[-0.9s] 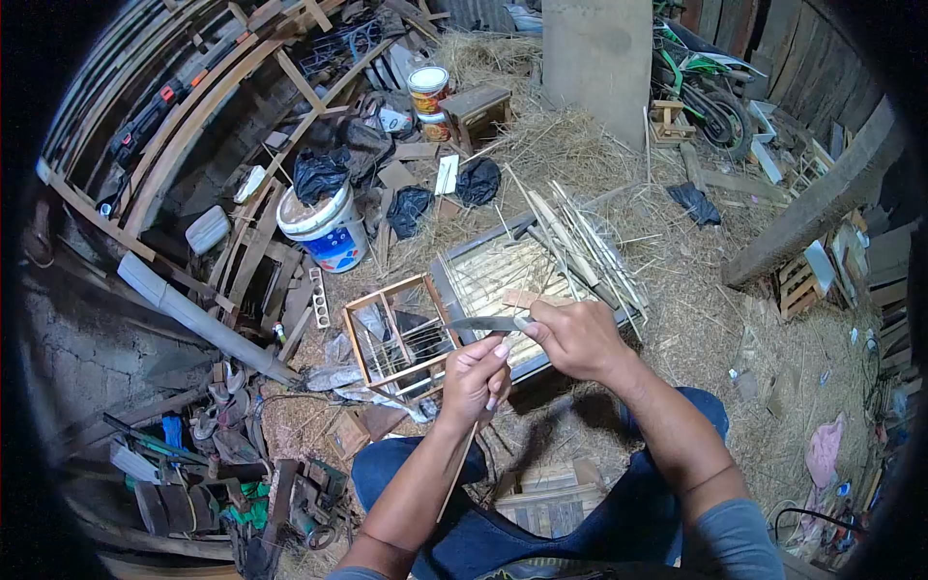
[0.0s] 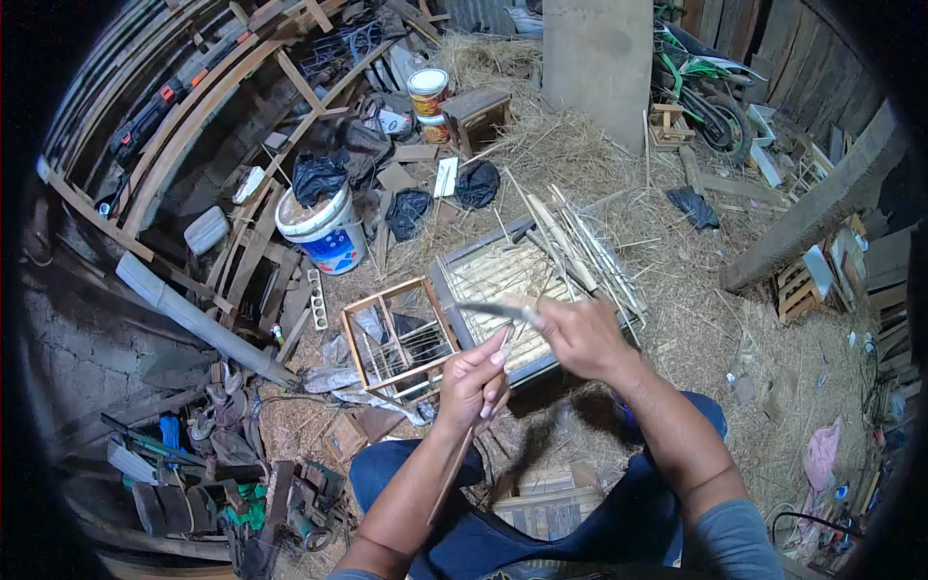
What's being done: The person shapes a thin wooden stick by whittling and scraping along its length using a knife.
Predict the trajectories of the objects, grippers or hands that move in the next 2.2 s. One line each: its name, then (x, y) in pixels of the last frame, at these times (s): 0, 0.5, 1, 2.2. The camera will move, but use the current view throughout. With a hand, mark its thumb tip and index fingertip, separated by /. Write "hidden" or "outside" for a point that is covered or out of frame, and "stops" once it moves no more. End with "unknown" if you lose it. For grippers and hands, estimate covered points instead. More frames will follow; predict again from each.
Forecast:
knife with a steel blade: (502, 309) (488, 331) (485, 338) (530, 270)
right hand: (534, 314)/(546, 320) (524, 335)/(538, 334) (524, 334)/(540, 337) (553, 280)/(563, 297)

